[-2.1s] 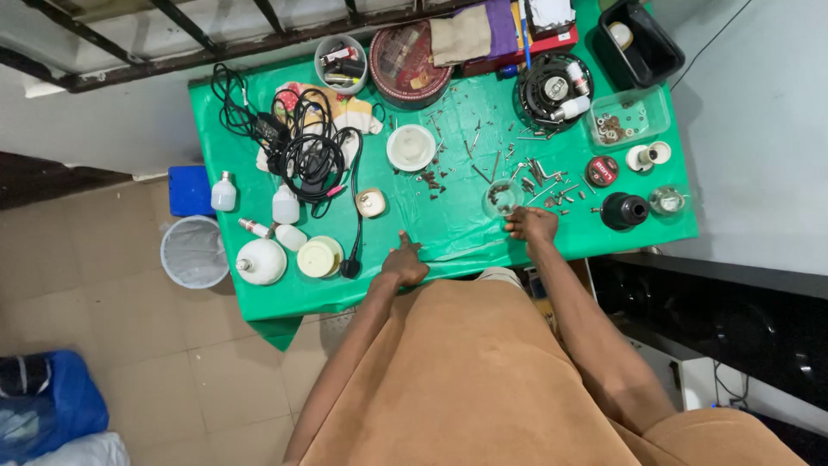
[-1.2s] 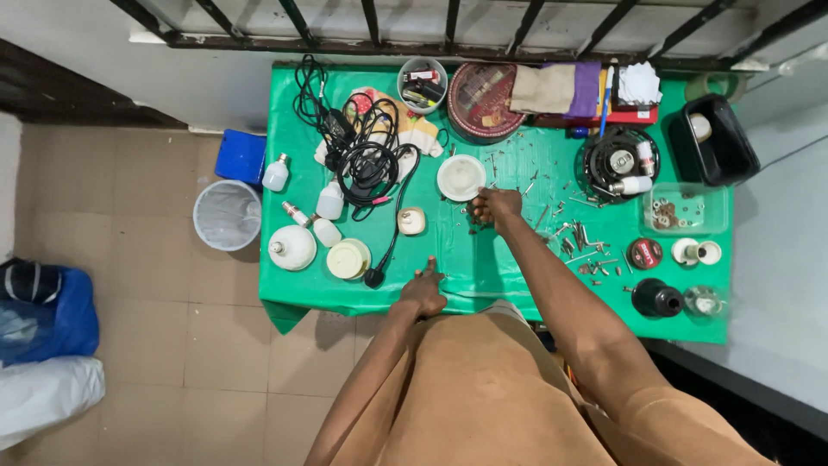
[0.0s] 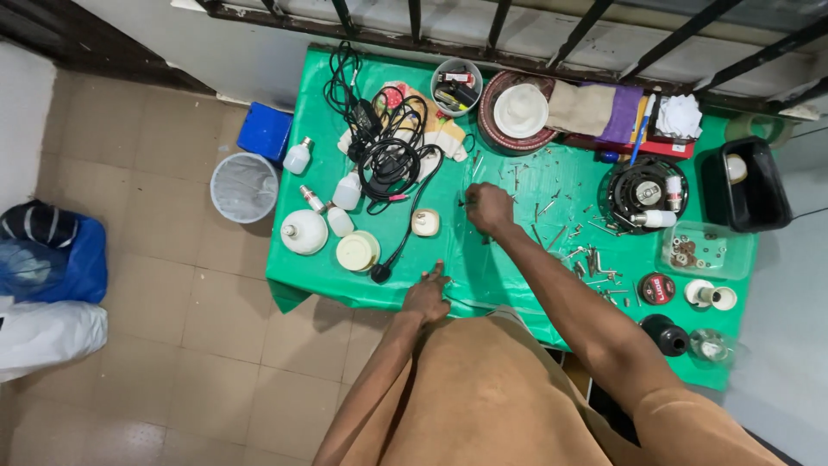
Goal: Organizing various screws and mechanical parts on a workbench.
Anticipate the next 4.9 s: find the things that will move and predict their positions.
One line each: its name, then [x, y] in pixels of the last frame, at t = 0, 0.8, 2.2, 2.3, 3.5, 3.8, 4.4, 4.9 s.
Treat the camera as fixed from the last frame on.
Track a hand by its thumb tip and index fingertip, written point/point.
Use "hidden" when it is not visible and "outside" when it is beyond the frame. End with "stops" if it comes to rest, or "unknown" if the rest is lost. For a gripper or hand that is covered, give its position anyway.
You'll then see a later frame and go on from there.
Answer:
right hand: [472, 202]/[468, 194] [472, 204]/[473, 201] [517, 248]/[520, 243] [486, 230]/[490, 226] [525, 262]/[523, 257] [561, 288]/[565, 280] [488, 254]/[506, 243] [491, 258]/[495, 254]

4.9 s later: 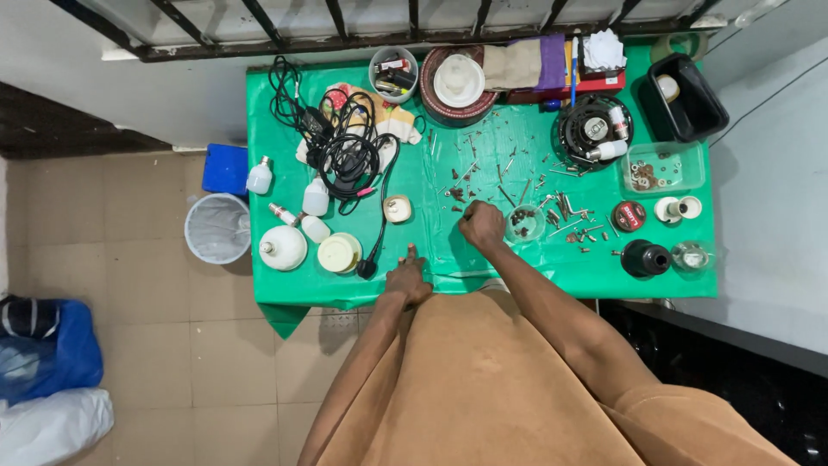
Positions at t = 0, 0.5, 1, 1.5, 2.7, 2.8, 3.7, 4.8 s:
right hand: [464, 219]/[467, 215] [498, 217]/[504, 216] [532, 222]/[531, 220] [454, 210]/[458, 198] [527, 215]/[529, 215] [538, 215]/[541, 214] [451, 199]/[459, 200] [532, 212]/[532, 210]

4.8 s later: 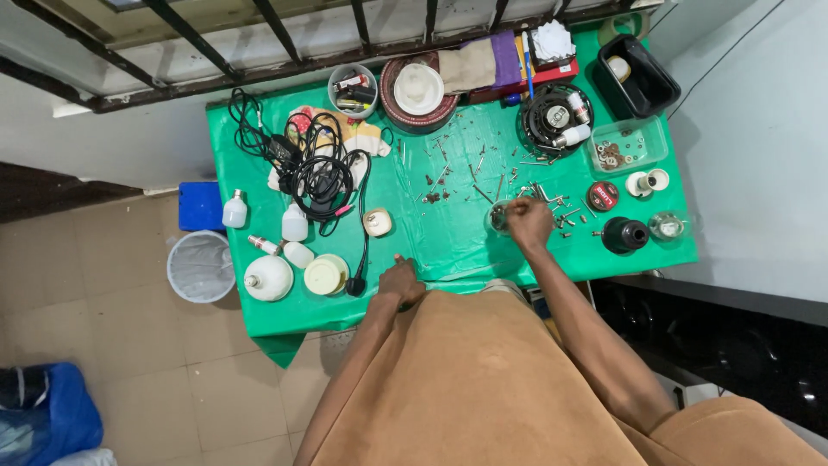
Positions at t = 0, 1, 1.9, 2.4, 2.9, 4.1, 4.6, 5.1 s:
right hand: [513, 206]/[513, 204] [457, 192]/[455, 192] [512, 212]/[513, 208] [432, 198]/[432, 193] [429, 199]/[425, 194] [505, 210]/[506, 210] [523, 210]/[517, 210] [527, 204]/[521, 205]

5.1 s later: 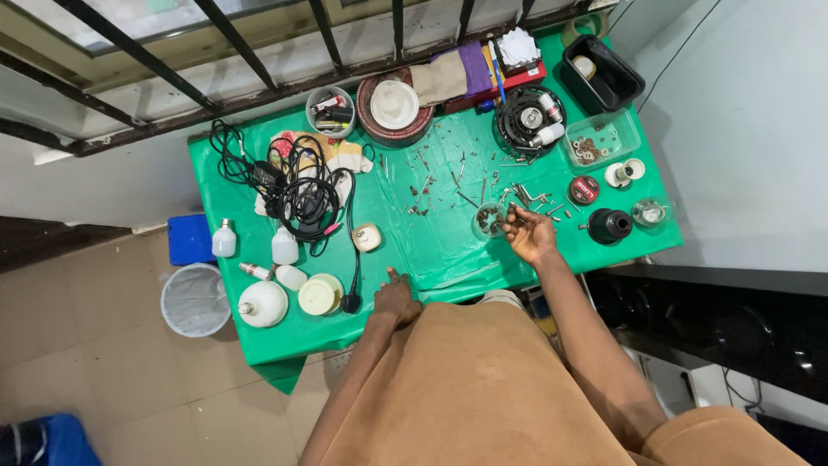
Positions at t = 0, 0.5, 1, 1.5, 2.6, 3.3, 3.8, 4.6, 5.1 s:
left hand: [419, 304]/[402, 273] [424, 303]/[406, 276] [423, 306]/[406, 276] [424, 304]/[408, 274] [419, 308]/[411, 277] [414, 310]/[408, 278] [413, 309]/[405, 280] [400, 316]/[398, 283] [403, 315]/[399, 284]
right hand: [520, 207]/[513, 208] [506, 213]/[503, 211] [423, 218]/[428, 207] [438, 213]/[438, 210] [429, 216]/[429, 204] [422, 216]/[426, 213] [478, 216]/[476, 222] [495, 233]/[498, 229] [496, 233]/[497, 236]

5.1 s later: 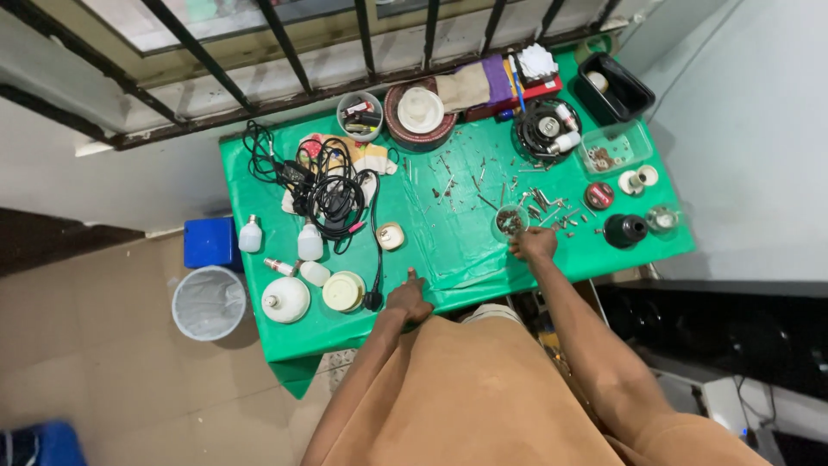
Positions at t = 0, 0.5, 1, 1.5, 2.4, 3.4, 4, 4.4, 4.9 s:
small clear plastic cup of screws: [510, 221] [453, 231] [442, 226] stops
left hand: [427, 307]/[422, 278] [442, 300]/[430, 275] [448, 298]/[429, 275] [449, 294]/[430, 272] [445, 302]/[430, 276] [431, 297]/[425, 288] [433, 291]/[424, 288] [443, 283]/[430, 282] [458, 275]/[441, 273]
right hand: [518, 231]/[517, 234] [472, 225]/[467, 222] [441, 193]/[439, 184] [445, 192]/[449, 185] [456, 183]/[456, 184] [465, 240]/[472, 252] [512, 244]/[515, 236] [541, 240]/[562, 217] [561, 226]/[572, 200]

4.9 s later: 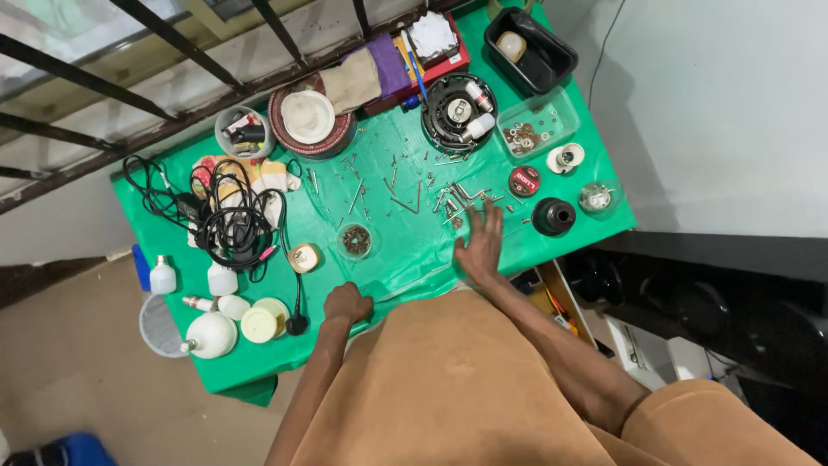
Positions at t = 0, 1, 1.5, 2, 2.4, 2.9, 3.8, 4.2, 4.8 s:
small clear plastic cup of screws: [356, 241] [356, 241] [356, 241] [356, 241] [356, 241] [358, 246] [370, 256] [400, 242] [481, 166]
bunch of metal bolts and hex keys: [462, 202] [459, 190] [446, 193] [448, 202] [440, 206] stops
left hand: [367, 299]/[353, 297] [372, 298]/[360, 298] [370, 300]/[360, 301] [361, 306]/[350, 306] [338, 295]/[331, 288] [321, 292]/[318, 283] [337, 271]/[343, 259] [374, 260]/[374, 240] [389, 242]/[389, 231]
right hand: [460, 239]/[467, 210] [436, 182]/[458, 146] [421, 197]/[427, 161] [405, 228]/[402, 203] [364, 248]/[373, 249] [357, 255]/[360, 263] [371, 267]/[372, 271] [407, 257]/[408, 259] [486, 175]/[482, 180]

